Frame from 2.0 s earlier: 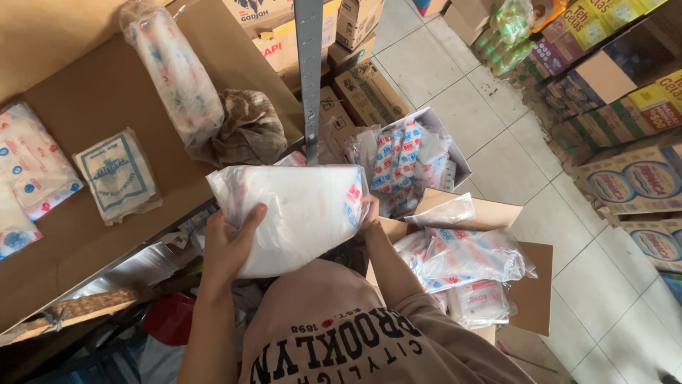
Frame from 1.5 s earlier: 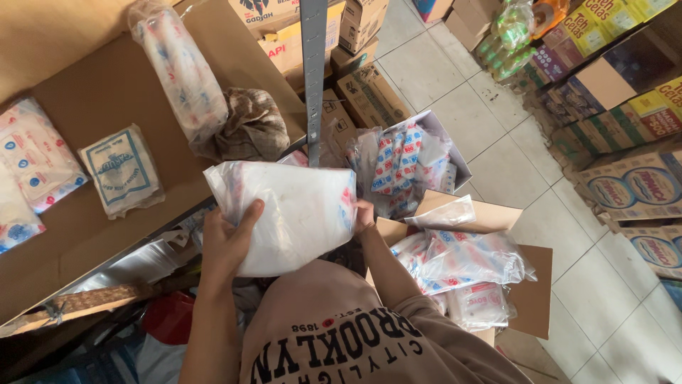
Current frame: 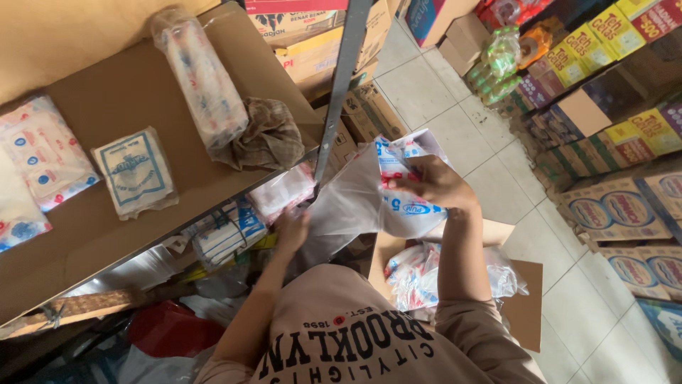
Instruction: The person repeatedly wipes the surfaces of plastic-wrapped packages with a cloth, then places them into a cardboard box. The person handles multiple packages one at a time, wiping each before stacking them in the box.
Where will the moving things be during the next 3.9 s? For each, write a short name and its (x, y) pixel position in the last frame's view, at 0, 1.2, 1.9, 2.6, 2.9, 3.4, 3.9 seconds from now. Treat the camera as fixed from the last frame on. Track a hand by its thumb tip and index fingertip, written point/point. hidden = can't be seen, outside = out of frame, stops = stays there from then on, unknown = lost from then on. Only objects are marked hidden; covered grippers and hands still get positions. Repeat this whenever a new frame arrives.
large red-and-blue '5' printed pack: (405, 192) (177, 275) (79, 182) (173, 194) (174, 191) (173, 182) (187, 186)
brown wiping cloth: (266, 135) (266, 135) (266, 135) (257, 125) (248, 125) (264, 110) (151, 176)
clear plastic outer wrapper: (343, 208) (278, 248) hidden hidden hidden hidden hidden
left hand: (309, 212)/(297, 198) (225, 190)/(255, 185) (132, 260)/(159, 229) (185, 245)/(172, 244) (187, 243)/(179, 241) (180, 236)/(171, 233) (186, 236)/(170, 233)
right hand: (390, 188)/(394, 183) (191, 282)/(160, 258) (107, 212)/(62, 208) (258, 151)/(230, 100) (260, 120)/(229, 81) (302, 108)/(289, 92) (180, 198)/(154, 171)

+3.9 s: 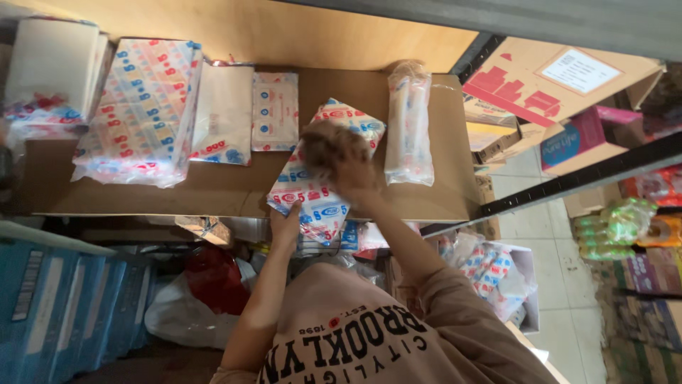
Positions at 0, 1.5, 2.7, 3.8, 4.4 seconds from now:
large red-and-blue '5' printed pack: (325, 171) (340, 163) (344, 155) (338, 156) (312, 156)
brown wiping cloth: (330, 149) (355, 121) (330, 167) (343, 186) (379, 159)
left hand: (300, 202)/(288, 193) (307, 185)/(303, 180) (304, 185)/(303, 178) (285, 173)/(288, 176) (296, 176)/(283, 168)
right hand: (325, 175)/(324, 147) (345, 140)/(345, 117) (325, 190)/(323, 175) (345, 207)/(348, 200) (368, 168)/(371, 145)

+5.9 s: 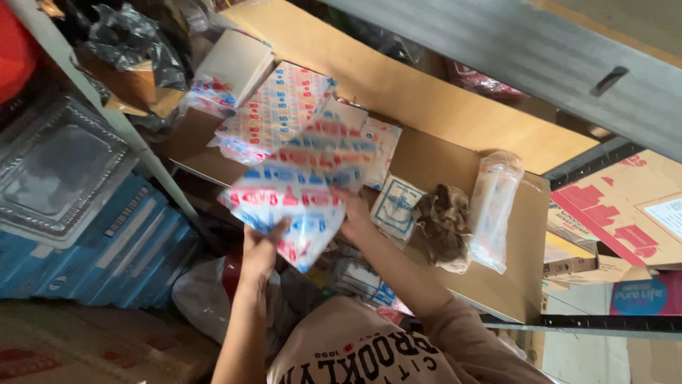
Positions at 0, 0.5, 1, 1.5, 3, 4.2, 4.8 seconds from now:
large red-and-blue '5' printed pack: (304, 183) (275, 108) (293, 104) (291, 98) (284, 97) (281, 109) (273, 118)
left hand: (287, 221)/(274, 202) (269, 143)/(240, 133) (286, 136)/(239, 115) (297, 143)/(291, 120) (278, 142)/(291, 132) (303, 165)/(293, 147) (296, 168)/(294, 144)
right hand: (332, 189)/(332, 178) (299, 139)/(301, 130) (302, 162)/(311, 154) (301, 170)/(298, 164) (309, 143)/(311, 142) (307, 149)/(301, 150) (296, 163)/(291, 164)

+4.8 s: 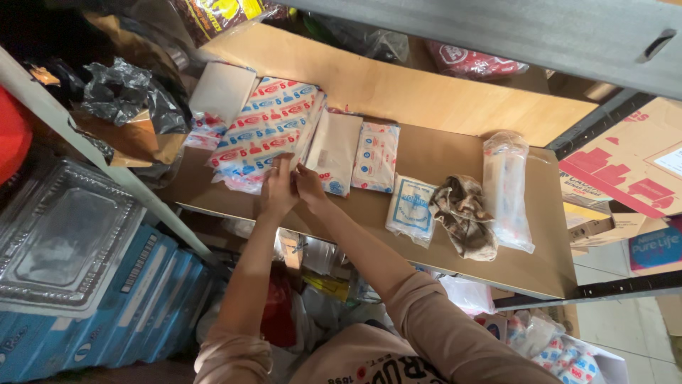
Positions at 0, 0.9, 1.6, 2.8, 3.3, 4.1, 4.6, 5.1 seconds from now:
crumpled clear plastic wrapper: hidden hidden outside outside outside outside (458, 376) (429, 349)
left hand: (294, 177)/(291, 152) (267, 257)/(266, 238) (396, 305)/(416, 294) outside outside outside (433, 372)/(427, 361) (449, 382)/(446, 361)
right hand: (293, 170)/(288, 170) (266, 250)/(261, 242) (392, 301)/(391, 295) outside outside outside outside outside

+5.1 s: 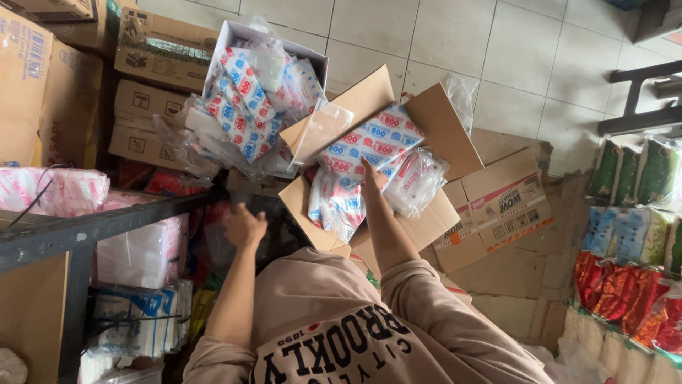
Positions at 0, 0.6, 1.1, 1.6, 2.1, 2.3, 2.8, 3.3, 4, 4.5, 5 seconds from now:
brown wiping cloth: (11, 366) (11, 366) (11, 366) (11, 366) (11, 366) (11, 366) (11, 366) (11, 366) (11, 366) outside outside
red-and-blue '500' printed pack: (371, 147) (347, 155) (298, 188) (285, 198) (247, 224) (207, 256) outside outside outside stops
red-and-blue '500' printed pack in loose sleeve: (337, 203) (337, 203) (366, 165) (359, 174) (351, 175) (328, 185) (175, 322) outside outside outside outside
left hand: (262, 215)/(242, 206) (302, 163)/(288, 159) (292, 180)/(288, 175) (288, 192)/(283, 183) (263, 203)/(256, 194) (239, 218)/(225, 206) (137, 342)/(126, 320) outside outside outside outside
right hand: (364, 152)/(369, 160) (357, 173)/(354, 174) (356, 168)/(366, 167) (360, 170)/(368, 170) (371, 157)/(370, 154) (361, 164)/(357, 158) (268, 251)/(258, 229) outside outside outside outside

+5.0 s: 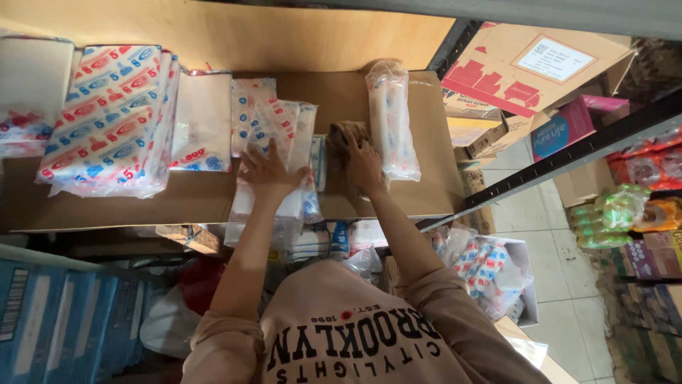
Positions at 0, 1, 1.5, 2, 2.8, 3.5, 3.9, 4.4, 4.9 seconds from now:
brown wiping cloth: (347, 149) (388, 161) (385, 168) (390, 156) (322, 158) (282, 172) (341, 174) (368, 165) (336, 141)
small white pack with red and blue print: (273, 133) (271, 138) (261, 136) (299, 171) (297, 181) (315, 175) (306, 183) (292, 153) (287, 155)
left hand: (308, 169)/(271, 138) (288, 196)/(283, 162) (248, 148)/(257, 134) (247, 156)/(270, 154) (259, 170)/(277, 177) (263, 177)/(275, 173) (266, 174)/(283, 171) (272, 155)/(276, 148) (282, 209)/(288, 198)
right hand: (352, 158)/(349, 128) (406, 151)/(398, 140) (411, 155)/(397, 147) (412, 146)/(398, 135) (318, 168)/(316, 146) (284, 201)/(283, 181) (332, 183)/(334, 169) (374, 151)/(370, 145) (336, 155)/(337, 133)

